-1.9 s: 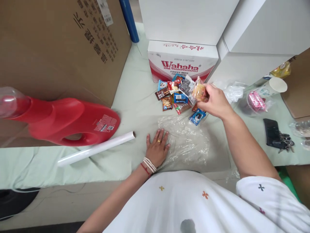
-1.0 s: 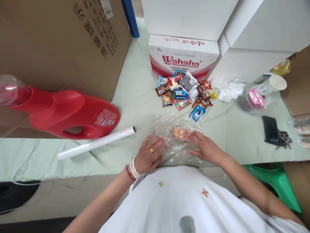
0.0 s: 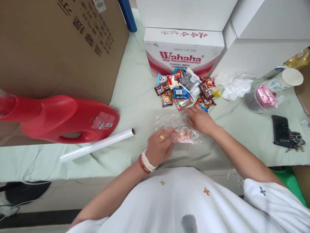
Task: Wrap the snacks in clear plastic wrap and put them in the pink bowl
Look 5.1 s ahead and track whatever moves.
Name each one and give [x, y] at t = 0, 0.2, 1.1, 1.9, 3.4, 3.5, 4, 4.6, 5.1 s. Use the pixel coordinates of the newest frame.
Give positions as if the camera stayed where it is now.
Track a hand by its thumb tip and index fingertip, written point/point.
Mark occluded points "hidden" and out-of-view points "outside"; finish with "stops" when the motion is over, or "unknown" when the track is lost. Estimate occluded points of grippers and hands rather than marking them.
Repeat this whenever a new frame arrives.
orange-pink snack packet: [184, 136] [185, 136] [179, 138] [185, 136] outside outside [291, 90] stops
clear plastic wrap sheet: [180, 129] [179, 129] [181, 137] [187, 136] outside outside [286, 97] stops
bright pink snack packet: [266, 96] [266, 96] [266, 96] [266, 96] [266, 96] [266, 96] [266, 96] [271, 105] [225, 146]
left hand: [168, 137]/[176, 132] [180, 140]/[186, 136] [171, 129]/[165, 130] [180, 136]/[175, 129] [167, 138]/[164, 138] [164, 140]/[162, 141] [159, 139]/[156, 139] [206, 129]/[206, 120] [220, 149]/[217, 144]
right hand: [188, 120]/[185, 111] [183, 121]/[181, 119] [184, 144]/[173, 142] [199, 134]/[201, 129] outside unknown

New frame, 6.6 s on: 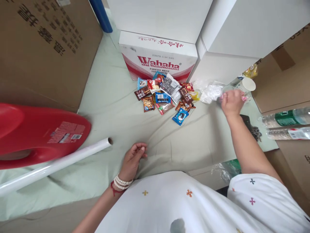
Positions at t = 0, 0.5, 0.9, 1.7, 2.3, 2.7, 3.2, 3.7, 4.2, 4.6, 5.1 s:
clear plastic wrap sheet: hidden [199, 120] [181, 142] [177, 137] [176, 135] [170, 139] [170, 141] [171, 138] [175, 141] [173, 144] [170, 138]
left hand: [145, 147]/[147, 146] [156, 146]/[157, 148] [182, 141]/[177, 144] [158, 140]/[156, 141] [152, 148]/[154, 150] [156, 153]/[153, 145] [150, 138]/[148, 142] [160, 143]/[161, 136] [156, 130]/[156, 134] [165, 127]/[166, 132] [156, 127]/[158, 131]
right hand: [223, 96]/[223, 93] [199, 122]/[197, 121] [186, 139]/[183, 137] [189, 131]/[183, 128] [176, 138]/[173, 145] [161, 138]/[167, 143] [178, 139]/[182, 143] [169, 145]/[167, 147] [183, 145]/[185, 148] [185, 151]/[185, 154] [179, 134]/[181, 130]

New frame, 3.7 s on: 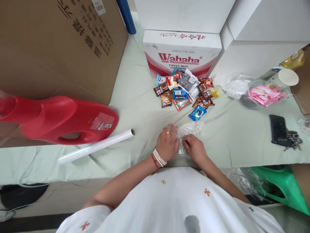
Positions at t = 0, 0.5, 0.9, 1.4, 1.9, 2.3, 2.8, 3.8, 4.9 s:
clear plastic wrap sheet: [186, 135] [190, 138] [189, 141] [186, 134] [187, 137] [188, 141] [187, 140] [186, 141] [185, 133]
blue and brown snack packets: [198, 113] [198, 113] [198, 113] [198, 113] [198, 113] [198, 113] [202, 113] [187, 136] [186, 139]
left hand: [176, 138]/[177, 132] [173, 125]/[172, 130] [181, 124]/[182, 128] [173, 122]/[175, 127] [172, 134]/[174, 126] [176, 151]/[178, 136] [175, 155]/[177, 139] [176, 152]/[175, 134] [163, 132]/[164, 136]
right hand: [184, 142]/[183, 143] [199, 143]/[200, 147] [201, 150]/[200, 152] [196, 131]/[197, 128] [204, 130]/[206, 127] [221, 126]/[218, 122] [205, 117]/[201, 109] [193, 141]/[186, 128] [206, 137]/[207, 142]

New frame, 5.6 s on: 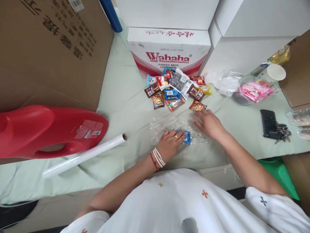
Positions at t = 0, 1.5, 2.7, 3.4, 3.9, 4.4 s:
clear plastic wrap sheet: [178, 129] [180, 140] [188, 136] [176, 135] [258, 91] [256, 85]
blue and brown snack packets: [184, 137] [178, 140] [181, 139] [175, 135] [256, 92] [255, 86]
left hand: [181, 141]/[187, 136] [169, 148]/[173, 149] [179, 140]/[183, 141] [177, 137]/[175, 136] [161, 138]/[162, 140] [156, 146]/[154, 148]
right hand: [192, 122]/[192, 117] [188, 141]/[179, 140] [193, 141]/[189, 134] [177, 147]/[173, 136] [258, 96]/[250, 96] unknown

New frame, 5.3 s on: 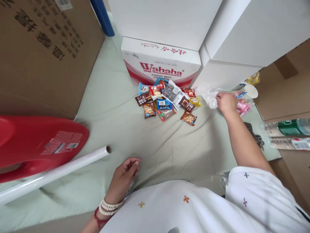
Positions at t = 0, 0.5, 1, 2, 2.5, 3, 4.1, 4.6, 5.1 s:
clear plastic wrap sheet: [213, 99] [177, 144] [164, 147] [168, 145] [173, 139] [158, 139] [163, 145] [159, 149] [159, 152]
folded plastic wrap piece: hidden [178, 142] [194, 113] [195, 116] stops
left hand: [141, 160]/[141, 161] [176, 147]/[172, 147] [162, 147]/[161, 149] [153, 146]/[151, 143] [150, 138]/[147, 142] [152, 138]/[148, 143] [151, 140]/[155, 148] [151, 140]/[157, 143] [150, 141]/[157, 139]
right hand: [218, 98]/[216, 98] [181, 140]/[180, 140] [194, 125]/[194, 121] [181, 144]/[184, 146] [191, 134]/[194, 137] [164, 146]/[165, 140] [179, 133]/[181, 134] [169, 148]/[169, 145] [167, 153]/[167, 154]

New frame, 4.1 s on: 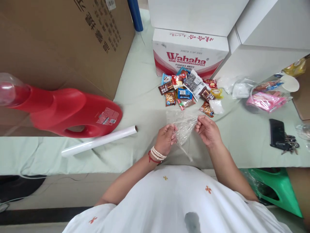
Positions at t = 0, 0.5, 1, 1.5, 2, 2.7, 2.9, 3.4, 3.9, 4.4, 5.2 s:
clear plastic wrap sheet: [183, 129] [179, 132] [179, 135] [180, 134] [178, 127] [177, 124] [174, 124] [180, 129] [184, 133] [182, 133] [183, 129]
left hand: [174, 122]/[175, 131] [173, 122]/[177, 127] [172, 123]/[177, 124] [172, 123]/[177, 123] [169, 123]/[173, 123] [178, 137]/[176, 131] [176, 131]/[177, 130] [174, 133]/[172, 131] [161, 128]/[161, 129] [172, 125]/[167, 120] [164, 121]/[158, 116]
right hand: [199, 118]/[200, 121] [188, 132]/[188, 130] [186, 136]/[185, 138] [184, 133]/[185, 134] [190, 135]/[191, 133] [197, 130]/[194, 134] [179, 134]/[181, 136] [199, 135]/[200, 136] [209, 138]/[210, 140] [192, 130]/[192, 127] [203, 120]/[204, 121]

